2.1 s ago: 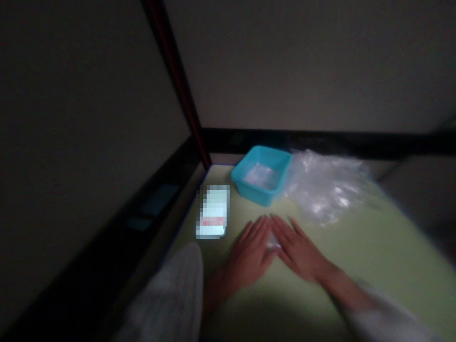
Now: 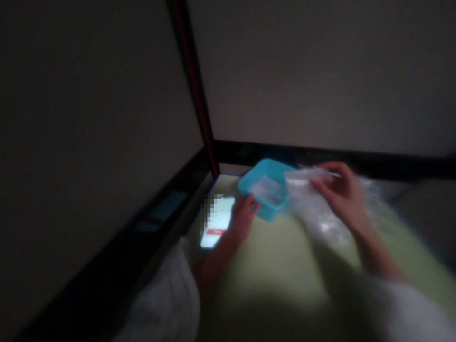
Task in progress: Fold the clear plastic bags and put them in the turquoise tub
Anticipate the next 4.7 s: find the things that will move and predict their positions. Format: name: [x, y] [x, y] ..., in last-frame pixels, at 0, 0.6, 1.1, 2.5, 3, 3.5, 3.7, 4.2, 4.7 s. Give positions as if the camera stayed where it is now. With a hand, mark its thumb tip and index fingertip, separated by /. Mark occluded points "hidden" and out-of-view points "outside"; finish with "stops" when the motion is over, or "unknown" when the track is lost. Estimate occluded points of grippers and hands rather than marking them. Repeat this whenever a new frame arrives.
small folded clear plastic bag: [305, 185] [280, 193] [280, 195] [287, 202] [287, 204] [282, 202] [273, 197] [260, 191] [258, 188]
turquoise plastic tub: [268, 188] [284, 198] [286, 201] [299, 210] [299, 211] [291, 204] [282, 197] [262, 189] [259, 187]
left hand: [255, 196]/[250, 200] [255, 204]/[255, 202] [257, 208]/[257, 206] [262, 213]/[262, 209] [261, 213]/[261, 208] [257, 209]/[257, 207] [251, 204]/[251, 204] [245, 199]/[241, 202] [243, 197]/[241, 200]
right hand: [309, 181]/[319, 171] [299, 184]/[302, 187] [301, 193]/[297, 194] [307, 221]/[287, 226] [305, 218]/[287, 220] [314, 201]/[297, 204] [322, 191]/[306, 191] [326, 211]/[316, 208] [311, 216]/[300, 205]

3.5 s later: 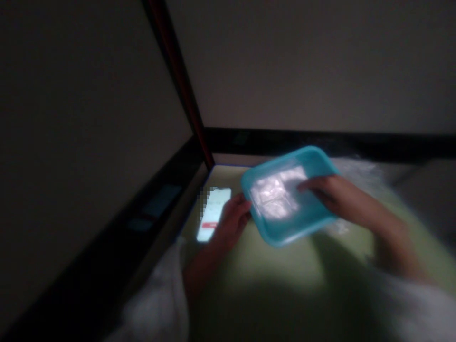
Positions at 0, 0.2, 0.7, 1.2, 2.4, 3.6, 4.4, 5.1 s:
small folded clear plastic bag: [281, 192] [271, 188] [258, 182] [255, 178] stops
turquoise plastic tub: [291, 195] [282, 187] [260, 180] [256, 177] stops
clear plastic bag: hidden hidden [305, 204] [297, 203] [285, 260] [277, 238] [272, 258] [278, 264]
left hand: [255, 202]/[254, 199] [248, 196]/[248, 196] [241, 190]/[238, 193] [240, 188]/[237, 191] [281, 251]/[278, 241] unknown
right hand: [315, 190]/[298, 194] [325, 180]/[307, 180] [327, 199]/[316, 196] [312, 205]/[300, 194] [296, 257]/[294, 227] [286, 285]/[276, 277] [293, 322]/[280, 297] [314, 240]/[303, 225]

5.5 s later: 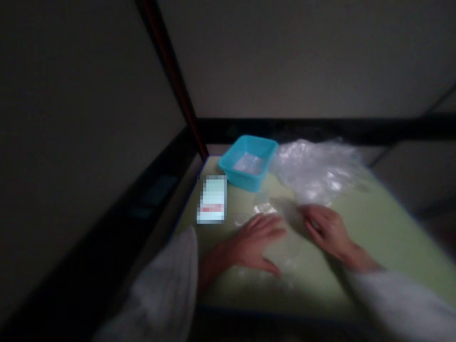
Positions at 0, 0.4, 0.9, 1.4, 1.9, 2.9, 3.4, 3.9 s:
clear plastic bag: [269, 239] [271, 248] [272, 244] [272, 247] [275, 251] [274, 248] [273, 247] [276, 245]
left hand: [280, 276]/[289, 235] [275, 296]/[295, 251] [279, 258]/[285, 244] [256, 212]/[260, 198] [268, 235]/[278, 219] [238, 217]/[244, 220] [247, 216]/[254, 206] [276, 240]/[269, 214]
right hand: [306, 220]/[298, 219] [286, 231]/[275, 221] [289, 225]/[283, 219] [281, 245]/[271, 237] [287, 234]/[281, 231] [289, 239]/[280, 235] [288, 235]/[278, 221] [285, 240]/[278, 212]

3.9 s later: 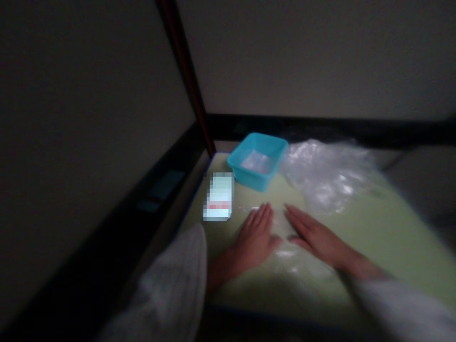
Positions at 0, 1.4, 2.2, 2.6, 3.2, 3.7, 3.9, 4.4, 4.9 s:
clear plastic bag: [281, 245] [279, 242] [279, 241] [279, 242] [279, 242] [280, 241] [282, 239] [283, 237] [283, 235]
left hand: [281, 240]/[274, 214] [245, 215]/[246, 201] [245, 219]/[242, 202] [267, 228]/[267, 204] [267, 230]/[261, 204] [276, 241]/[277, 210] [282, 263]/[290, 229] [277, 239]/[284, 214] [289, 269]/[301, 242]
right hand: [291, 241]/[285, 212] [292, 241]/[285, 215] [292, 242]/[283, 218] [291, 244]/[281, 219] [291, 246]/[280, 223] [301, 275]/[293, 267] [305, 298]/[295, 301] [303, 234]/[298, 232] [305, 226]/[299, 218]

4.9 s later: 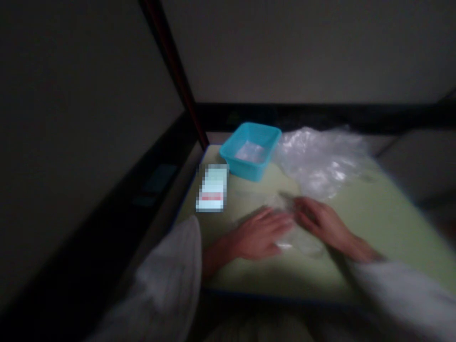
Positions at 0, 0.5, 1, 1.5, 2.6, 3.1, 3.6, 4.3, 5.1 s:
clear plastic bag: [278, 223] [277, 224] [279, 224] [277, 236] [277, 237] [277, 237] [278, 237] [279, 237] [279, 241]
left hand: [284, 254]/[295, 229] [285, 269]/[297, 234] [270, 237]/[271, 228] [287, 278]/[287, 258] [256, 204]/[263, 199] [259, 208]/[265, 205] [255, 204]/[262, 196] [267, 220]/[277, 214] [274, 230]/[288, 222]
right hand: [299, 213]/[293, 206] [299, 213]/[294, 207] [301, 211]/[296, 212] [285, 221]/[274, 207] [302, 206]/[292, 195] [305, 205]/[296, 191] [300, 206]/[289, 193] [305, 203]/[296, 190] [300, 201]/[291, 190]

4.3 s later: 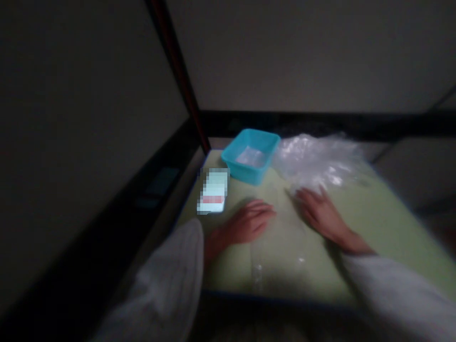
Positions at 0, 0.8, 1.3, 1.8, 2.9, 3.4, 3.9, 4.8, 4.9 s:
clear plastic bag: [279, 240] [279, 244] [280, 242] [278, 242] [275, 231] [281, 211] [277, 211] stops
left hand: [266, 223]/[277, 217] [274, 233]/[287, 225] [266, 217]/[272, 204] [268, 226]/[277, 204] [257, 219]/[261, 224] [263, 221]/[265, 229] unknown
right hand: [304, 207]/[295, 194] [298, 205]/[290, 194] [292, 214]/[282, 199] [288, 238]/[276, 209] [298, 263]/[299, 262] [305, 198]/[292, 203] [299, 224]/[299, 225] [296, 216]/[297, 202] [296, 214]/[296, 204]

